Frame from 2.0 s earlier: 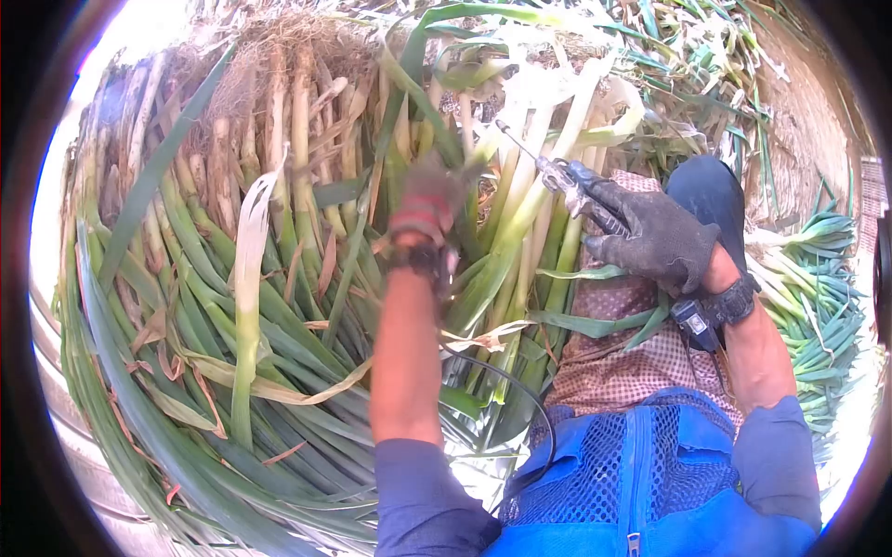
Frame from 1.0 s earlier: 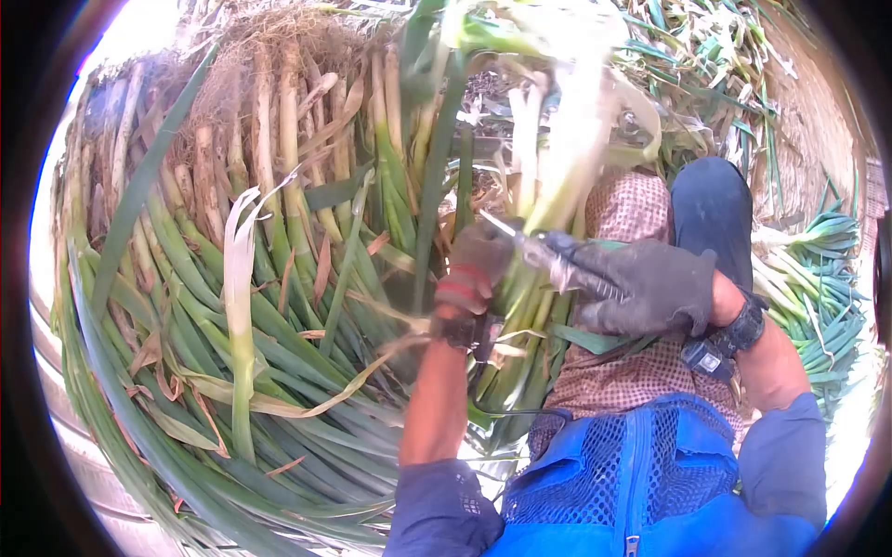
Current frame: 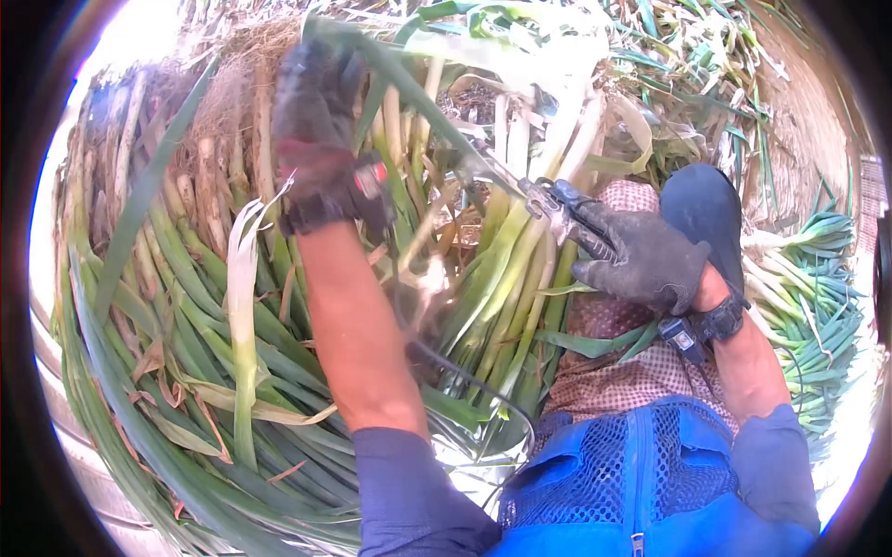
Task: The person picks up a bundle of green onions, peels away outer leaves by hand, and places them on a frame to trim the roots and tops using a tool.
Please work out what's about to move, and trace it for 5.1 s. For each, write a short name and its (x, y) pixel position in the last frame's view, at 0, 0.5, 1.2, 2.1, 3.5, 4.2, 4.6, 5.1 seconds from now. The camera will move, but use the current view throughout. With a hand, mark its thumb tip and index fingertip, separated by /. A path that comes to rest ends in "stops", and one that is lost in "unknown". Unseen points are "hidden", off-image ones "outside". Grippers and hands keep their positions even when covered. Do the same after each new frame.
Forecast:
metal air blow gun: (549, 209) (553, 206) (558, 189) (484, 225) (436, 142) (463, 233) (443, 128) (474, 240)
green onion: hidden (424, 133) (424, 133) (425, 192) (457, 208) (453, 222) stops
green onion: hidden hidden hidden hidden (397, 216) (417, 213) (418, 206) (420, 217)
long green onion leaf: (404, 86) (377, 60) hidden hidden hidden hidden hidden hidden
left hand: (320, 58)/(337, 55) (450, 164)/(443, 161) (285, 94)/(278, 85) (445, 215)/(414, 210) (474, 244)/(463, 233) (429, 237)/(425, 229) (432, 228)/(410, 222) (433, 239)/(417, 240)
right hand: (587, 272)/(577, 214) (595, 273)/(582, 204) (587, 264)/(579, 190) (530, 285)/(512, 216) (475, 196)/(471, 157) (493, 277)/(479, 218) (465, 161)/(460, 119) (505, 276)/(495, 217)

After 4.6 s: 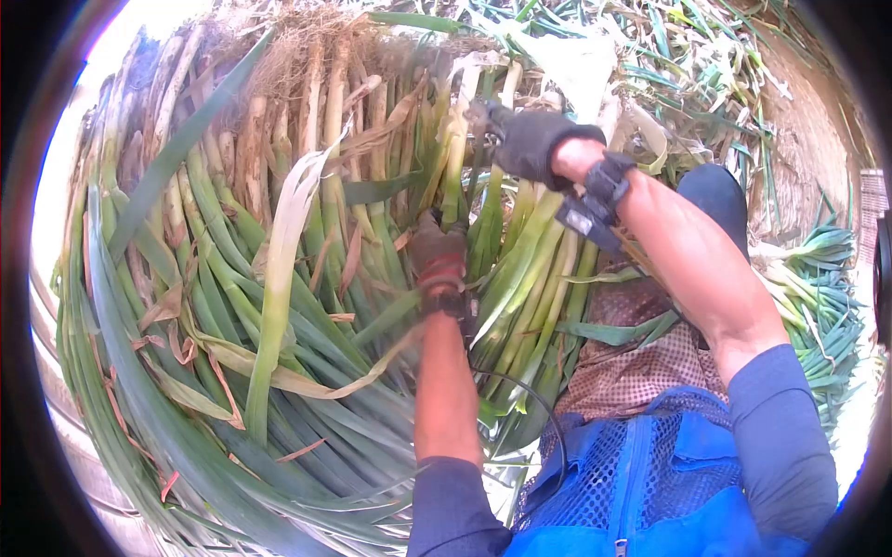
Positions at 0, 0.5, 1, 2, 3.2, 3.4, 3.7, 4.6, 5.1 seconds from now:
metal air blow gun: (482, 123) (508, 224) (501, 128) (551, 185) (493, 97) (494, 85) (510, 142) (568, 191) (544, 200)
green onion: (452, 195) (453, 205) (458, 207) (505, 225) (512, 209) stops
green onion: hidden hidden hidden (448, 187) (452, 150) (453, 144) (464, 145) (472, 162) (478, 154)
left hand: (461, 219)/(439, 214) (461, 230)/(444, 231) (466, 235)/(451, 234) (498, 259)/(486, 252) (454, 183)/(438, 170) (450, 183)/(436, 171) (459, 183)/(446, 174) (465, 193)/(444, 172) (476, 168)/(464, 160)
right hand: (502, 153)/(497, 117) (538, 258)/(528, 206) (509, 159)/(510, 120) (575, 242)/(554, 176) (510, 115)/(511, 100) (505, 113)/(506, 95) (533, 179)/(530, 143) (591, 235)/(584, 177) (573, 238)/(569, 181)

